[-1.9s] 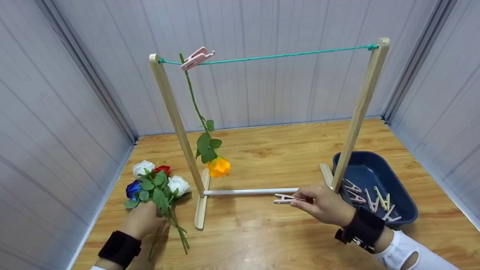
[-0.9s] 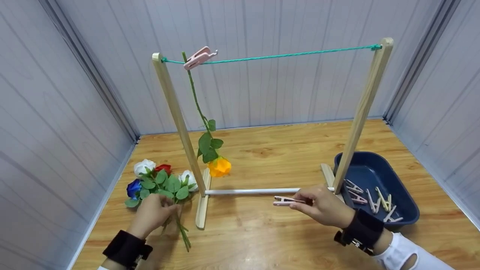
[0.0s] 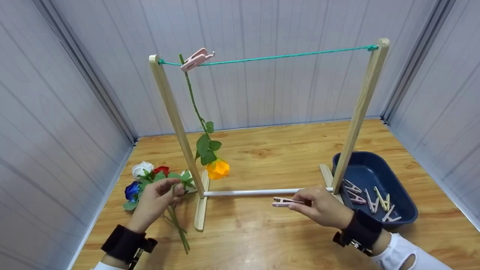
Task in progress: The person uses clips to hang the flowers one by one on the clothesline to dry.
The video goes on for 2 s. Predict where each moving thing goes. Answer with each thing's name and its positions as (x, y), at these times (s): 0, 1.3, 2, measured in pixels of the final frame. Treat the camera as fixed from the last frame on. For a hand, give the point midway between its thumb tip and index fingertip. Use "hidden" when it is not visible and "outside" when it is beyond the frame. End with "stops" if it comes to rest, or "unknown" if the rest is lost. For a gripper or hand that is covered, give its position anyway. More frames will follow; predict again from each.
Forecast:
white rose with short stem: (183, 184) (196, 201) hidden
off-white hooked clothespin: (283, 202) (284, 192) hidden
left hand: (178, 181) (186, 159) unknown
right hand: (289, 206) (289, 194) unknown

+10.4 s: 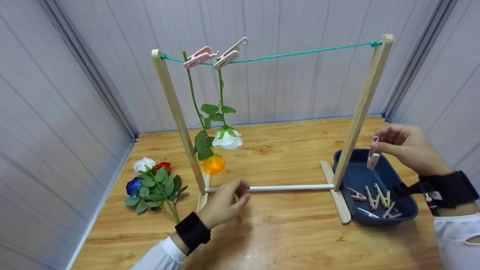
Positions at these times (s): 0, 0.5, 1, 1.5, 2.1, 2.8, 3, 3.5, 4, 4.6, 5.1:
pale pink hooked clothespin: (373, 158) (343, 176) (306, 187) (287, 189) (285, 189) (280, 198) (279, 201) (280, 202) (287, 200) (288, 203) (289, 205)
left hand: (248, 192) (258, 189) (276, 191) (285, 189) (276, 193) (272, 200) (273, 202) (256, 205) (215, 203) (182, 215) (178, 226)
right hand: (368, 143) (345, 157) (313, 173) (295, 179) (287, 180) (280, 200) (282, 204) (287, 205) (293, 204) (295, 207) (295, 210)

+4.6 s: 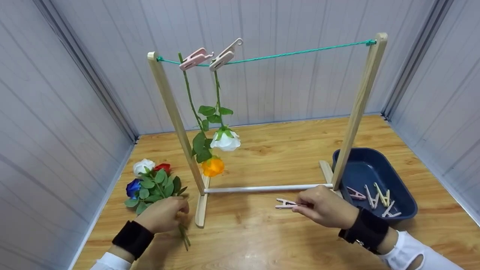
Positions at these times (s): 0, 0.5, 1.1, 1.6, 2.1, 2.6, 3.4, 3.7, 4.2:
white rose with long stem: (152, 181) (153, 181) (152, 181) (153, 180) (159, 166) (171, 165) (190, 188) (208, 195) (230, 191)
pale pink hooked clothespin: (286, 204) (286, 206) (287, 207) (288, 208) (288, 208) (287, 208) (287, 200) (287, 183) (285, 154)
left hand: (181, 216) (178, 227) (178, 220) (183, 198) (177, 169) (166, 154) (173, 137) (194, 145) (221, 138)
right hand: (293, 208) (293, 210) (294, 211) (294, 212) (294, 211) (294, 212) (293, 202) (294, 184) (292, 157)

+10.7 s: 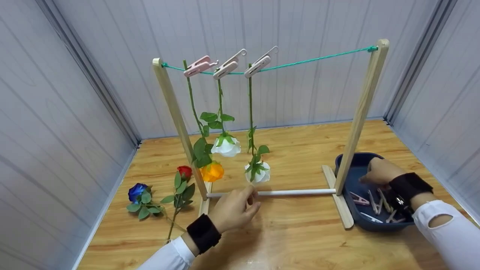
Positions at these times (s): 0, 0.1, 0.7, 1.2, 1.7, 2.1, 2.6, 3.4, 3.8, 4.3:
pale pink hooked clothespin: (376, 204) (376, 204) (376, 205) (368, 185) (366, 170) (343, 181) (307, 188) (290, 188) (285, 189) (288, 196)
left hand: (256, 200) (256, 202) (257, 204) (256, 205) (259, 204) (263, 192) (284, 190) (288, 189) (282, 192) (283, 197)
right hand: (362, 181) (364, 184) (367, 191) (365, 173) (366, 156) (346, 169) (313, 184) (299, 190) (293, 187) (285, 194)

